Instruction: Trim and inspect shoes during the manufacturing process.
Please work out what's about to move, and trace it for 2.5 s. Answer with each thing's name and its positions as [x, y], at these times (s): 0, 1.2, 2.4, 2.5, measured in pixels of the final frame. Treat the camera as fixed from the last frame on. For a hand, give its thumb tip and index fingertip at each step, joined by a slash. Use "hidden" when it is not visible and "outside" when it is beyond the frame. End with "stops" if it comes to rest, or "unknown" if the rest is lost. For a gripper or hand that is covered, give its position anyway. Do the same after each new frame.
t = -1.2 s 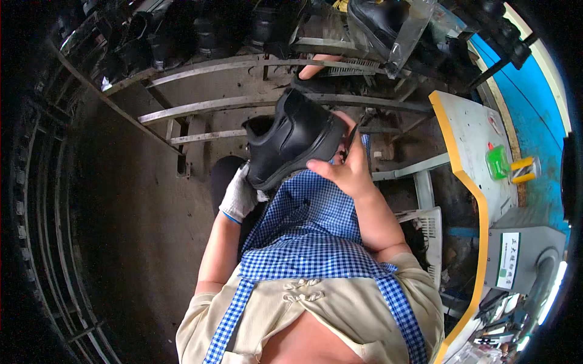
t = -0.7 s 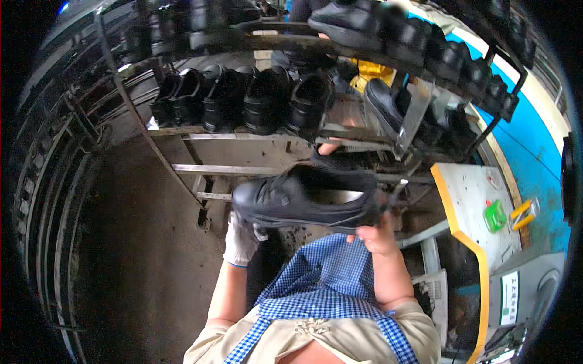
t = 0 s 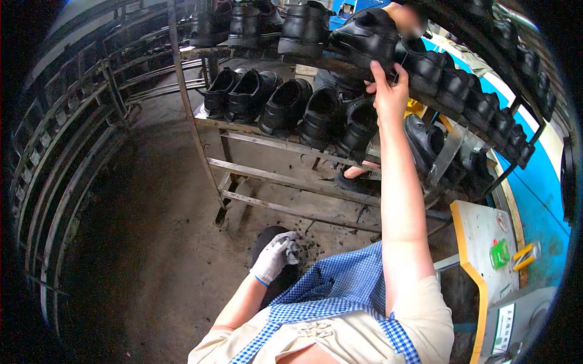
black leather shoe: [303, 31] [290, 224] [327, 254] [327, 253]
left hand: [288, 240]/[295, 235] [266, 197]/[255, 179] [318, 255]/[312, 223] [319, 255]/[313, 223]
right hand: [371, 66]/[391, 66] [329, 281]/[323, 277] [354, 247]/[338, 239] [354, 246]/[338, 239]

